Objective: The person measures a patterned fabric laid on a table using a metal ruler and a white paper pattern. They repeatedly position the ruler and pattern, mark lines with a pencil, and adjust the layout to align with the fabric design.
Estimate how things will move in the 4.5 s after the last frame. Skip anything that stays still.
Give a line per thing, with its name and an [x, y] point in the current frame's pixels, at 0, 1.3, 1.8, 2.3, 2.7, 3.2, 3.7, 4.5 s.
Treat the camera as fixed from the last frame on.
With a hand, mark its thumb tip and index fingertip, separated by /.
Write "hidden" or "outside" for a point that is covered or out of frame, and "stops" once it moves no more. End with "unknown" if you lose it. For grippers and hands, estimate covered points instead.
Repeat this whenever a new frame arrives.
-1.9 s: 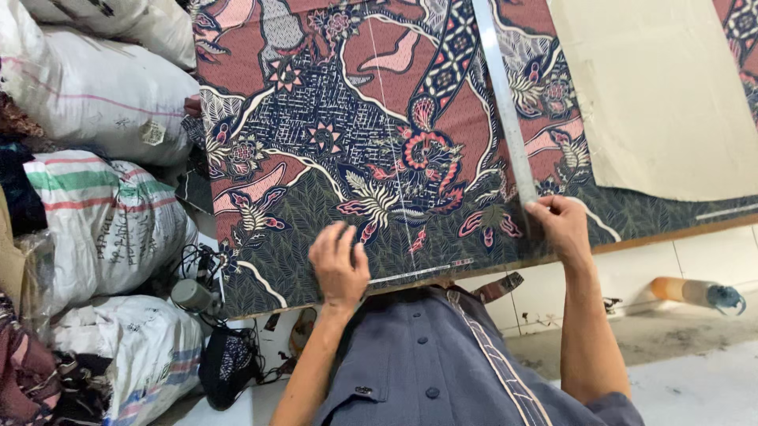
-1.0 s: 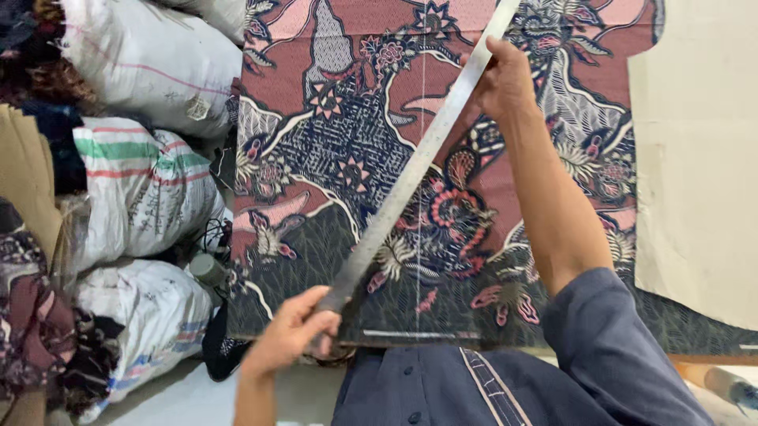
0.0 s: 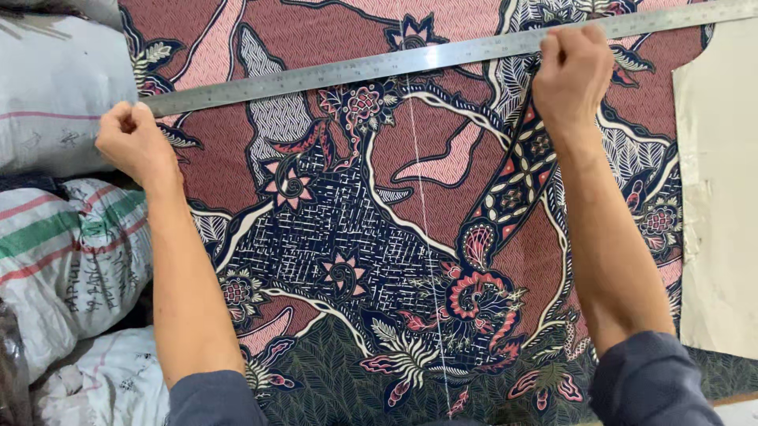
long metal ruler: [456, 53] [464, 34] [461, 42] [437, 41] [249, 136] [474, 337] [467, 310] [460, 286]
left hand: [139, 108]/[135, 105] [146, 105]/[136, 101] [150, 109]/[140, 107] [116, 100]/[105, 97] [106, 249]/[96, 247] [171, 327]/[163, 323] [179, 302]/[170, 302] [185, 301]/[180, 301]
right hand: [548, 41]/[549, 41] [518, 40]/[526, 23] stops

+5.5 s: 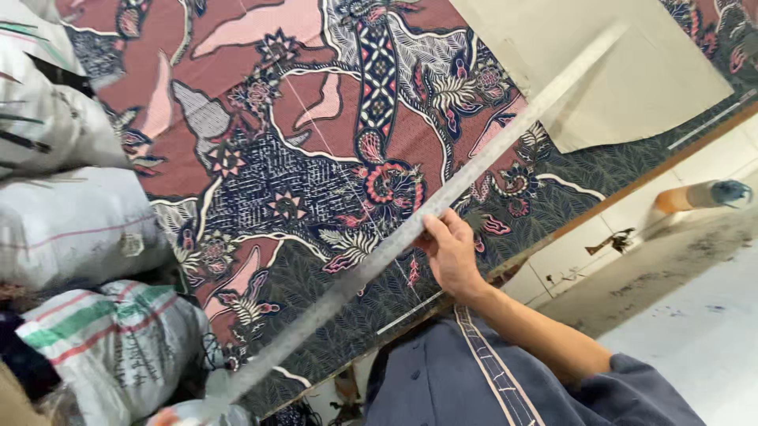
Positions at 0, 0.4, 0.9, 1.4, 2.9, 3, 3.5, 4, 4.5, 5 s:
long metal ruler: [432, 211] [564, 171] [735, 50] [695, 26] [698, 34] [698, 34] [698, 34] hidden hidden hidden
white paper pattern with beige back: [586, 53] [586, 53] [586, 53] [586, 53] [519, 52] [491, 73] [393, 152] [356, 162] [373, 162] [396, 208]
left hand: [216, 370]/[211, 359] [413, 369]/[414, 354] [586, 256]/[578, 239] [585, 184]/[562, 151] [551, 189]/[546, 144] [484, 190]/[474, 154] [345, 270]/[340, 249] [325, 290]/[318, 274] [334, 266]/[329, 256] [339, 266]/[325, 256]
right hand: [431, 217]/[425, 218] [608, 93]/[592, 103] [698, 54]/[699, 54] [674, 48]/[680, 52] [583, 132]/[585, 110] [519, 175]/[512, 155] [434, 213]/[439, 192] [471, 179]/[470, 179] [478, 161]/[478, 163] [484, 170]/[481, 164]

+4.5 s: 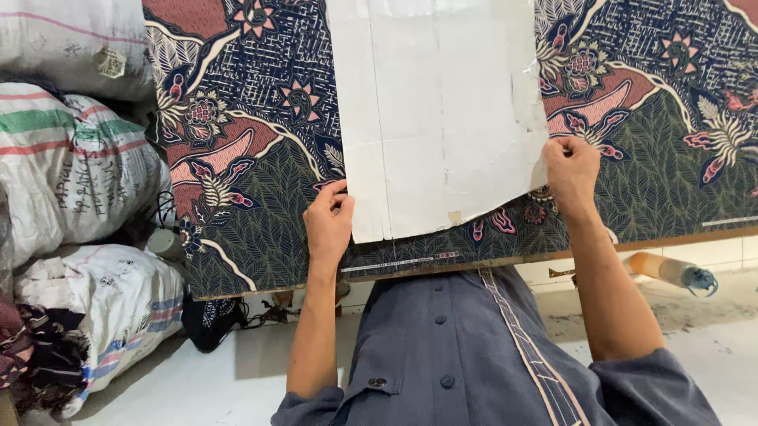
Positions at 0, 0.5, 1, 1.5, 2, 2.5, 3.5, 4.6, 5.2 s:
long metal ruler: hidden hidden hidden hidden hidden hidden hidden [426, 170] [283, 225]
white paper pattern with beige back: [438, 95] [437, 162] [431, 170] [431, 167] [425, 103] [428, 85] [366, 215] stops
small white marking pencil: hidden [564, 150] [557, 154] [560, 155] [553, 167] hidden hidden hidden hidden
left hand: [349, 197]/[346, 183] [354, 198]/[343, 181] [353, 204]/[340, 187] [355, 202]/[341, 186] [356, 215]/[341, 200] [352, 216]/[337, 201] [296, 264]/[268, 252] [205, 291]/[202, 285] [183, 273]/[179, 264]
right hand: [552, 144]/[549, 146] [551, 156]/[551, 148] [545, 163]/[544, 156] [547, 161]/[547, 153] [535, 166]/[544, 162] [534, 168]/[541, 165] [722, 228]/[726, 237] [436, 206]/[438, 234] [331, 237]/[324, 230]

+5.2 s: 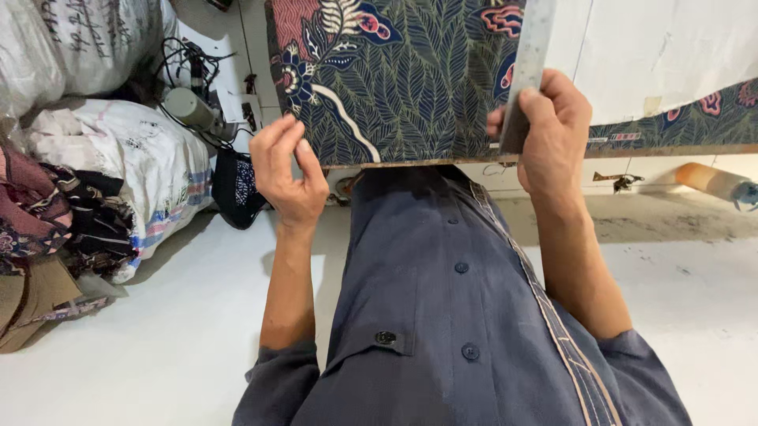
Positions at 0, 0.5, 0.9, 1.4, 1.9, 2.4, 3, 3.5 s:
long metal ruler: [534, 47] [502, 56] [522, 29] outside hidden outside outside outside
left hand: [300, 138]/[299, 124] [356, 132]/[373, 122] [461, 102]/[472, 108] outside/[606, 5] outside outside outside outside
right hand: [531, 90]/[515, 81] [512, 79]/[498, 74] [492, 103]/[493, 100] [509, 148]/[505, 140] outside outside outside outside

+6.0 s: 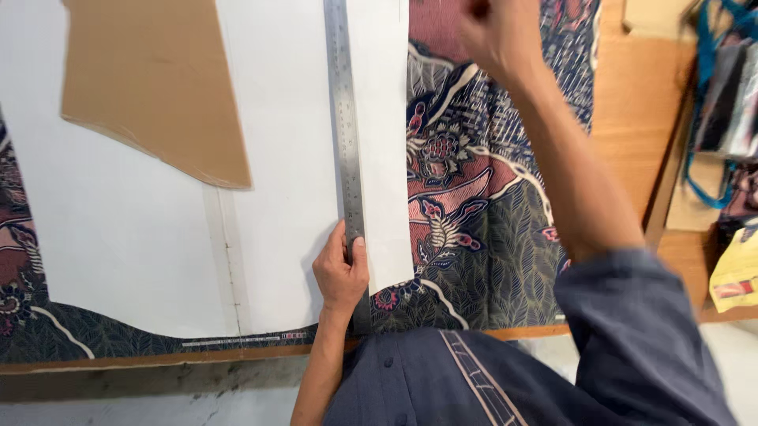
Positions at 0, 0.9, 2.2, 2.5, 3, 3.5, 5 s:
long metal ruler: [343, 101] [64, 302] outside outside outside outside outside
left hand: [358, 238]/[346, 219] outside outside outside outside outside outside

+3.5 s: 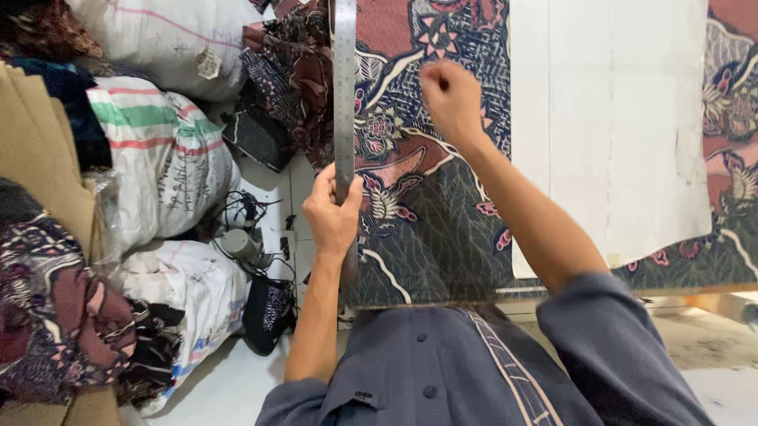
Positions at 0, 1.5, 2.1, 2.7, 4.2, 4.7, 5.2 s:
long metal ruler: [345, 65] [618, 147] [644, 133] [608, 5] outside outside outside
left hand: [357, 179]/[343, 164] [449, 272]/[442, 241] [440, 174]/[413, 161] [424, 81]/[399, 65] [427, 24]/[404, 3] [426, 19]/[406, 2] [426, 17]/outside
right hand: [426, 76]/[423, 77] [627, 90]/[638, 77] [672, 127]/[706, 115] [665, 1]/outside outside outside outside

